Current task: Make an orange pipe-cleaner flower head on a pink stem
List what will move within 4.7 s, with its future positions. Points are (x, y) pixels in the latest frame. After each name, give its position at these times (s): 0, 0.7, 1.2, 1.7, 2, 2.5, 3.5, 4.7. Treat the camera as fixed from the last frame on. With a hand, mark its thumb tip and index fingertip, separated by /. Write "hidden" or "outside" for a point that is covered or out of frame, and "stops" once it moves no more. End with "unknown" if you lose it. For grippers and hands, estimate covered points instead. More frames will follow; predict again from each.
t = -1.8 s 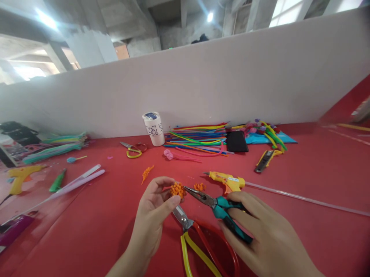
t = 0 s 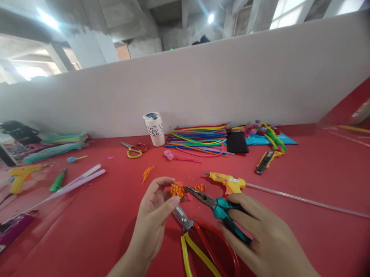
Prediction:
orange pipe-cleaner flower on pink stem: (178, 190) (180, 193) (175, 187) (177, 189) (176, 185) (177, 185) (159, 179) (183, 176)
teal-handled needle-nose pliers: (217, 205) (218, 206) (224, 198) (224, 195) (225, 190) (225, 188) (216, 199) (228, 209)
left hand: (179, 194)/(174, 183) (182, 196)/(177, 186) (176, 189)/(173, 181) (172, 189)/(175, 183) (171, 200)/(170, 176) (177, 188)/(169, 172) (164, 183)/(157, 174) (177, 183)/(177, 176)
right hand: (227, 218)/(222, 223) (240, 224)/(224, 216) (233, 211)/(230, 213) (225, 207)/(224, 215) (224, 201)/(223, 207) (220, 197)/(223, 203) (220, 210)/(220, 214) (240, 222)/(237, 226)

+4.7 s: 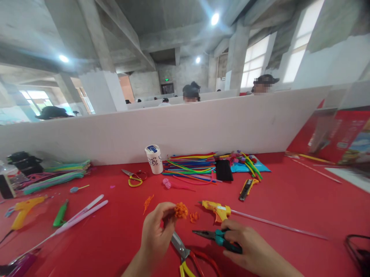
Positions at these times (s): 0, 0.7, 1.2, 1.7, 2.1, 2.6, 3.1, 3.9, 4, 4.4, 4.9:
orange pipe-cleaner flower on pink stem: (181, 210) (170, 205) (173, 211) (180, 219) stops
teal-handled needle-nose pliers: (216, 236) (207, 235) (193, 231) (198, 228) stops
left hand: (177, 216)/(176, 210) (171, 211)/(166, 210) (177, 218)/(176, 216) (180, 223)/(180, 224) (179, 230)/(178, 233) (177, 228)/(178, 234) (176, 228)/(179, 231) (177, 228)/(179, 233) (177, 227)/(179, 232) (176, 228)/(178, 235) (175, 227)/(176, 235)
right hand: (227, 249)/(225, 252) (216, 246)/(214, 248) (197, 236)/(201, 234) (189, 217)/(189, 210) (196, 216)/(193, 218) (193, 215)/(191, 220) (191, 215)/(190, 216) (190, 216)/(188, 219) (190, 216)/(188, 217) (191, 215)/(190, 222) (192, 215)/(191, 221)

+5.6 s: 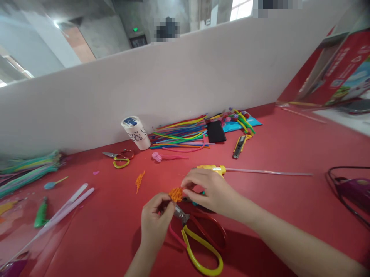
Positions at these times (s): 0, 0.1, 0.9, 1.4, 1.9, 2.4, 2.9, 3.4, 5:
orange pipe-cleaner flower on pink stem: (176, 195) (176, 195) (181, 196) (183, 195) (170, 195) (170, 193) (153, 185) (135, 186) (136, 220)
large scissors with red and yellow handles: (184, 218) (184, 218) (184, 218) (184, 218) (184, 218) (184, 218) (183, 219) (181, 212) (192, 220)
zigzag orange pipe-cleaner piece: (182, 192) (182, 192) (185, 192) (188, 185) stops
tiny orange pipe-cleaner petal: hidden hidden hidden hidden hidden hidden (170, 190) (153, 190) hidden
left hand: (172, 202)/(173, 208) (172, 203)/(173, 208) (182, 201)/(179, 207) (184, 198)/(181, 204) (189, 194)/(188, 200) (188, 199)/(187, 208) (169, 189)/(167, 197) (149, 191)/(149, 195) (159, 206)/(162, 209)
right hand: (186, 188)/(185, 192) (186, 189)/(185, 193) (188, 189)/(187, 192) (197, 184)/(195, 190) (194, 200)/(190, 205) (188, 197)/(190, 202) (201, 219)/(201, 213) (204, 224)/(198, 218) (190, 238)/(196, 232)

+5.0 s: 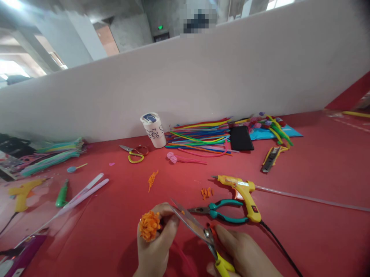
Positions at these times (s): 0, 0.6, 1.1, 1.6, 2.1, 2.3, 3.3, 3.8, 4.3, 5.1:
orange pipe-cleaner flower on pink stem: (150, 225) (143, 192) (187, 206) (197, 217) (203, 230) (203, 230) (205, 227) (204, 220) (205, 224) (204, 223)
large scissors with red and yellow handles: (209, 238) (195, 227) (209, 249) stops
tiny orange pipe-cleaner petal: hidden (169, 193) (181, 203) (198, 218) (223, 239) (223, 235) (218, 225) (216, 217) (217, 221) (220, 225)
left hand: (175, 215)/(178, 219) (168, 192)/(167, 199) (206, 216)/(203, 222) (201, 222)/(210, 219) (205, 228)/(219, 223) (205, 227)/(218, 223) (200, 232)/(205, 250) (198, 224)/(203, 251) (201, 228)/(203, 259) (197, 224)/(197, 243)
right hand: (207, 259)/(213, 253) (214, 241)/(209, 231) (211, 221)/(202, 225) (231, 211)/(222, 208) (231, 236)/(228, 241) (233, 236)/(229, 242) (224, 222)/(226, 233) (223, 216)/(219, 215) (223, 221)/(220, 225) (228, 224)/(225, 233)

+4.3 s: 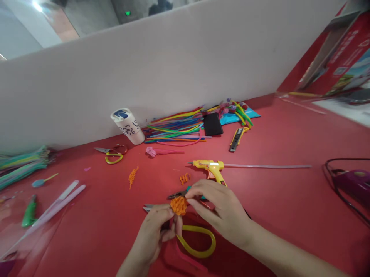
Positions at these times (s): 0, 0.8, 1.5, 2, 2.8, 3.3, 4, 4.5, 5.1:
orange pipe-cleaner flower on pink stem: (179, 205) (178, 205) (179, 207) (180, 214) (176, 207) (180, 205) (185, 201) (180, 194) (174, 191)
tiny orange pipe-cleaner petal: (186, 200) (186, 203) (187, 203) (190, 214) hidden hidden (190, 199) (190, 191) hidden
left hand: (175, 210)/(177, 235) (172, 207)/(173, 223) (171, 210)/(174, 225) (177, 211)/(187, 208) (174, 213)/(178, 227) (178, 210)/(179, 228) (183, 205)/(184, 214) (180, 199)/(181, 207) (180, 198)/(181, 202)
right hand: (190, 199)/(188, 203) (193, 201)/(191, 209) (193, 201)/(191, 209) (198, 213)/(192, 215) (198, 203)/(196, 209) (186, 215)/(179, 205) (198, 194)/(190, 198) (200, 191)/(194, 195) (192, 204)/(184, 202)

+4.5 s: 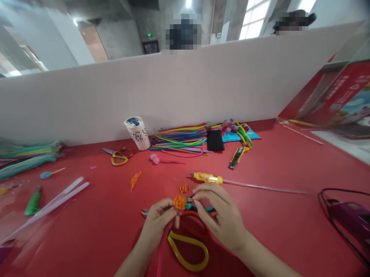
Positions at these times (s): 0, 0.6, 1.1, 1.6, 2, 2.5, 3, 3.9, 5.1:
orange pipe-cleaner flower on pink stem: (180, 202) (174, 198) (175, 196) (174, 204) (172, 207) (162, 200) (144, 195) (144, 197) (153, 197)
yellow hot glue gun with long glue stick: (210, 178) (210, 178) (210, 178) (210, 178) (209, 179) (206, 168) (208, 196) (208, 199) (212, 174)
tiny orange pipe-cleaner petal: (190, 199) hidden hidden hidden hidden hidden (162, 200) (163, 201) (170, 202)
left hand: (179, 207)/(180, 215) (179, 205)/(179, 210) (180, 207)/(178, 210) (177, 209)/(177, 217) (167, 210)/(171, 218) (164, 204)/(167, 210) (160, 198)/(159, 201) (160, 199)/(158, 202) (166, 200)/(166, 205)
right hand: (199, 201)/(194, 203) (190, 212)/(183, 209) (189, 213)/(178, 212) (190, 217)/(179, 218) (212, 184)/(219, 190) (210, 178)/(213, 182) (201, 215)/(199, 216) (199, 211)/(214, 224) (209, 181)/(220, 192)

